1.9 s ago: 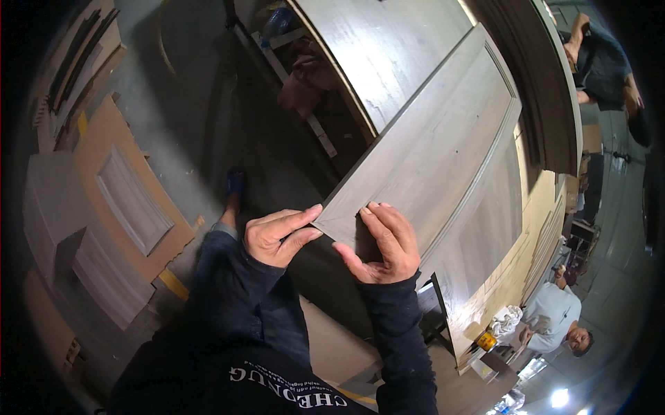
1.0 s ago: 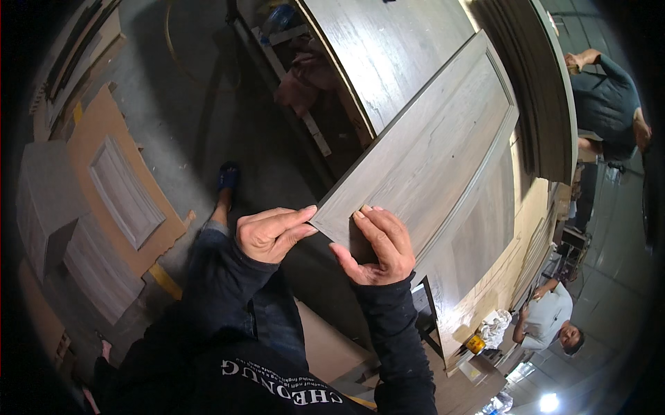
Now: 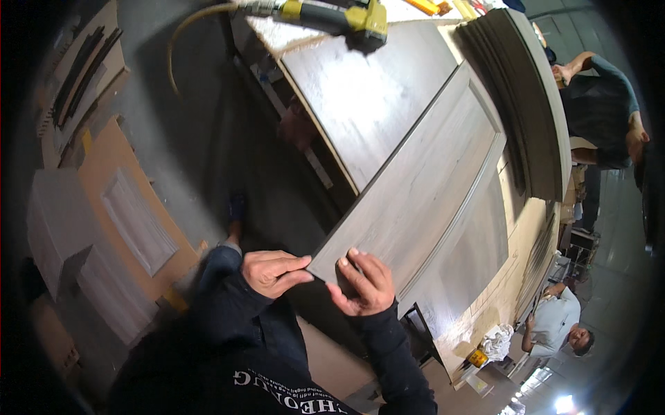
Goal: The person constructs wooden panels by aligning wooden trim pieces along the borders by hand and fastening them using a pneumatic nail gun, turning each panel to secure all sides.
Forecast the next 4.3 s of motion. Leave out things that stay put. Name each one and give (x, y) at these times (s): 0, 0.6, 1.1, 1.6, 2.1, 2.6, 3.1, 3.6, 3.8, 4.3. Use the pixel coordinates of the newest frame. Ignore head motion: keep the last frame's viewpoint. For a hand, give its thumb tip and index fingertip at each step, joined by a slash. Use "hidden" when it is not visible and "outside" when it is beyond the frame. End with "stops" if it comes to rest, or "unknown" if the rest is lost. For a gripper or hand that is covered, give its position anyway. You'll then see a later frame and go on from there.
gray wooden panel with trim frame: (428, 192) (436, 189) (422, 189) (423, 189) (423, 178) (426, 216) (416, 213) (409, 208) (409, 207) (410, 203)
yellow and black pneumatic nail gun: (338, 19) (303, 102) (253, 237) (257, 234) (330, 4) (350, 48) stops
left hand: (306, 276)/(305, 261) (248, 126)/(309, 105) (232, 254)/(254, 233) (230, 249)/(260, 227) (331, 35)/(338, 18) (405, 105)/(404, 85) (322, 257)/(312, 217) (327, 251)/(322, 219) stops
right hand: (337, 281)/(346, 261) (338, 282)/(348, 259) (337, 285)/(345, 263) (337, 287)/(346, 265) (353, 290)/(352, 284) (409, 329)/(424, 325) (447, 251)/(472, 229) (347, 255)/(360, 225) stops

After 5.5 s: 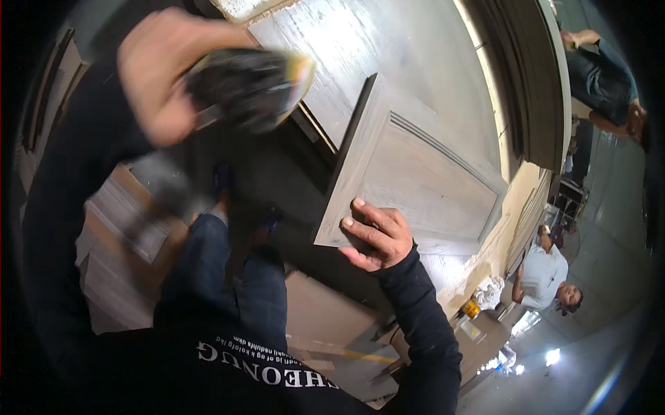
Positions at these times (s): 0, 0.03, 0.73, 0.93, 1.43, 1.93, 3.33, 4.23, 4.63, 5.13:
gray wooden panel with trim frame: (421, 176) (420, 175) (407, 171) (406, 172) (413, 161) (410, 175) (405, 178) (400, 201) (415, 190) (432, 155)
yellow and black pneumatic nail gun: (249, 88) (229, 111) (250, 242) (250, 243) (239, 233) outside outside stops
left hand: (210, 96)/(245, 59) (204, 140)/(229, 101) (249, 234)/(240, 251) (245, 235)/(237, 254) (238, 209)/(243, 196) outside (310, 249)/(309, 225) (304, 266)/(306, 253) (308, 267)/(311, 256) (286, 236)/(293, 224)
right hand: (345, 242)/(344, 219) (349, 244)/(349, 221) (343, 248)/(349, 223) (342, 250)/(348, 225) (341, 243)/(342, 218) (405, 221)/(418, 209) (345, 272)/(362, 240) (338, 266)/(347, 246) stops

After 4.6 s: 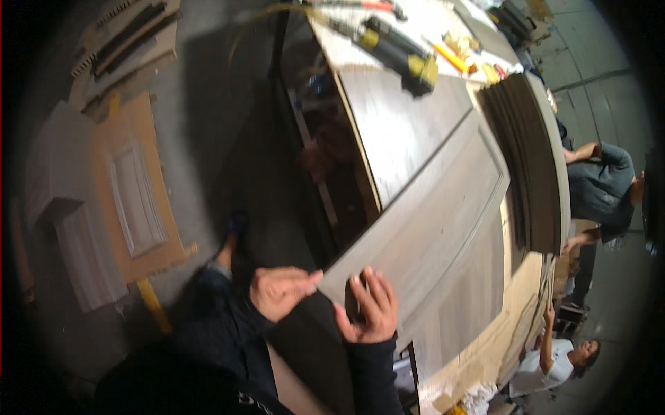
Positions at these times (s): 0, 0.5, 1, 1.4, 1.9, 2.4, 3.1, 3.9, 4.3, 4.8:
gray wooden panel with trim frame: (431, 230) (447, 213) (446, 214) (452, 209) (432, 227) (433, 228) (443, 222) (417, 238) (424, 235) (367, 223)
yellow and black pneumatic nail gun: (400, 57) (400, 57) (392, 63) (310, 130) (254, 256) (260, 251) (267, 248) (379, 57) (372, 50) (372, 50)
left hand: (309, 289)/(319, 275) (310, 232)/(321, 223) (385, 86)/(403, 67) (282, 147)/(313, 135) (204, 257)/(260, 244) (203, 252)/(270, 237) (239, 264)/(266, 250) (407, 116)/(414, 101) (416, 140)/(416, 122) (289, 108)/(276, 115)
right hand: (342, 304)/(356, 280) (340, 303)/(356, 279) (332, 309)/(348, 286) (351, 303)/(366, 278) (341, 310)/(355, 287) (340, 311)/(355, 288) (343, 311)/(355, 289) (370, 333)/(376, 336) (421, 328)/(436, 340) (434, 284)/(448, 284)

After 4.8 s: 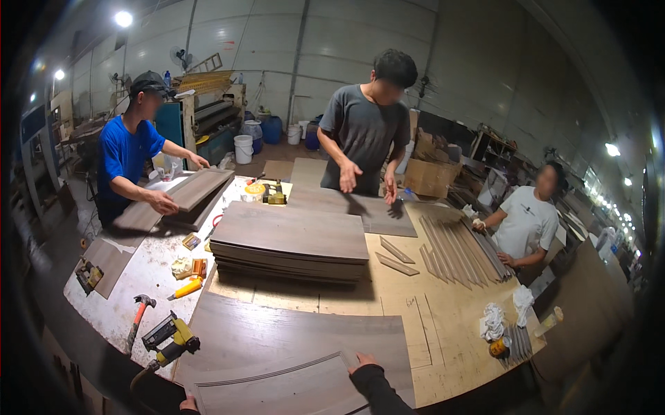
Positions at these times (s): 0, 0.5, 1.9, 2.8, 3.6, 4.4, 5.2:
gray wooden panel with trim frame: (281, 396) (295, 348) (296, 350) (296, 358) (301, 385) (304, 374) (308, 358)
left hand: (191, 393)/(193, 399) (192, 333)/(198, 333) (203, 319)/(198, 326) (206, 359)/(201, 344) (205, 358)/(203, 341) (159, 331)/(158, 322) (228, 333)/(219, 334)
right hand: (348, 369)/(359, 354) (395, 323)/(395, 327) (404, 311)/(399, 308) (409, 366)/(412, 354) (427, 359)/(433, 348) (411, 360)/(418, 349) (391, 350)/(394, 349)

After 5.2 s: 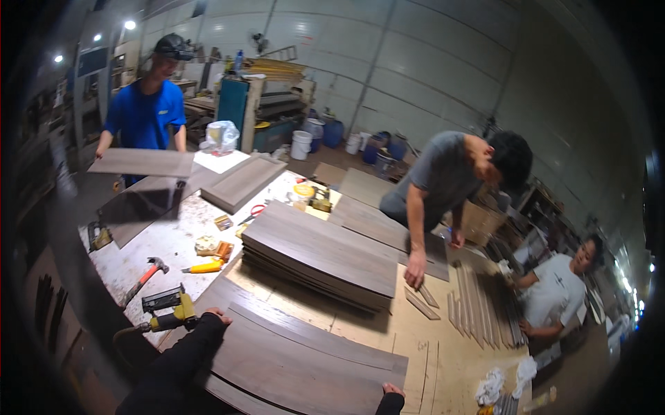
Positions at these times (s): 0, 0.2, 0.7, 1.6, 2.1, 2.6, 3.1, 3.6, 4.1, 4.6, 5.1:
gray wooden panel with trim frame: (301, 368) (295, 371) (273, 360) (291, 374) (302, 380) (291, 382) (291, 374) (292, 379) (296, 379) (301, 382) (274, 367)
left hand: (232, 320)/(222, 317) (232, 322)/(221, 316) (217, 346)/(212, 346) (202, 362)/(198, 353) (190, 348)/(190, 342) (194, 363)/(189, 353) (187, 358)/(187, 352) (185, 345)/(182, 348) (188, 348)/(185, 350) (181, 341)/(178, 336) (180, 323)/(178, 295)
right hand: (384, 385)/(388, 384) (383, 376)/(385, 376) (345, 307)/(346, 306) outside outside outside outside outside outside outside (227, 364)/(231, 351)

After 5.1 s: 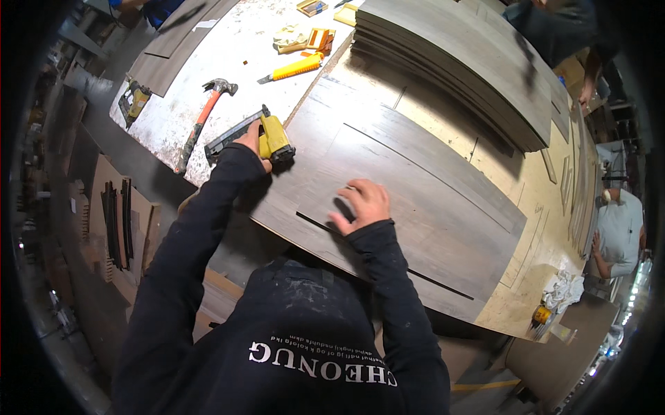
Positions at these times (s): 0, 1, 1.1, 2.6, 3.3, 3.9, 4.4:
gray wooden panel with trim frame: (407, 216) (410, 205) (410, 205) (414, 213) (419, 217) stops
yellow and black pneumatic nail gun: (260, 142) (269, 229) (269, 229) (245, 220) (314, 123) stops
left hand: (264, 162)/(256, 121) (264, 246)/(262, 229) (265, 246)/(262, 230) (245, 242)/(246, 221) (312, 139)/(311, 124) stops
right hand: (340, 214)/(347, 194) (327, 210)/(332, 209) (327, 210)/(332, 209) (332, 202)/(336, 202) (374, 148)/(382, 137) stops

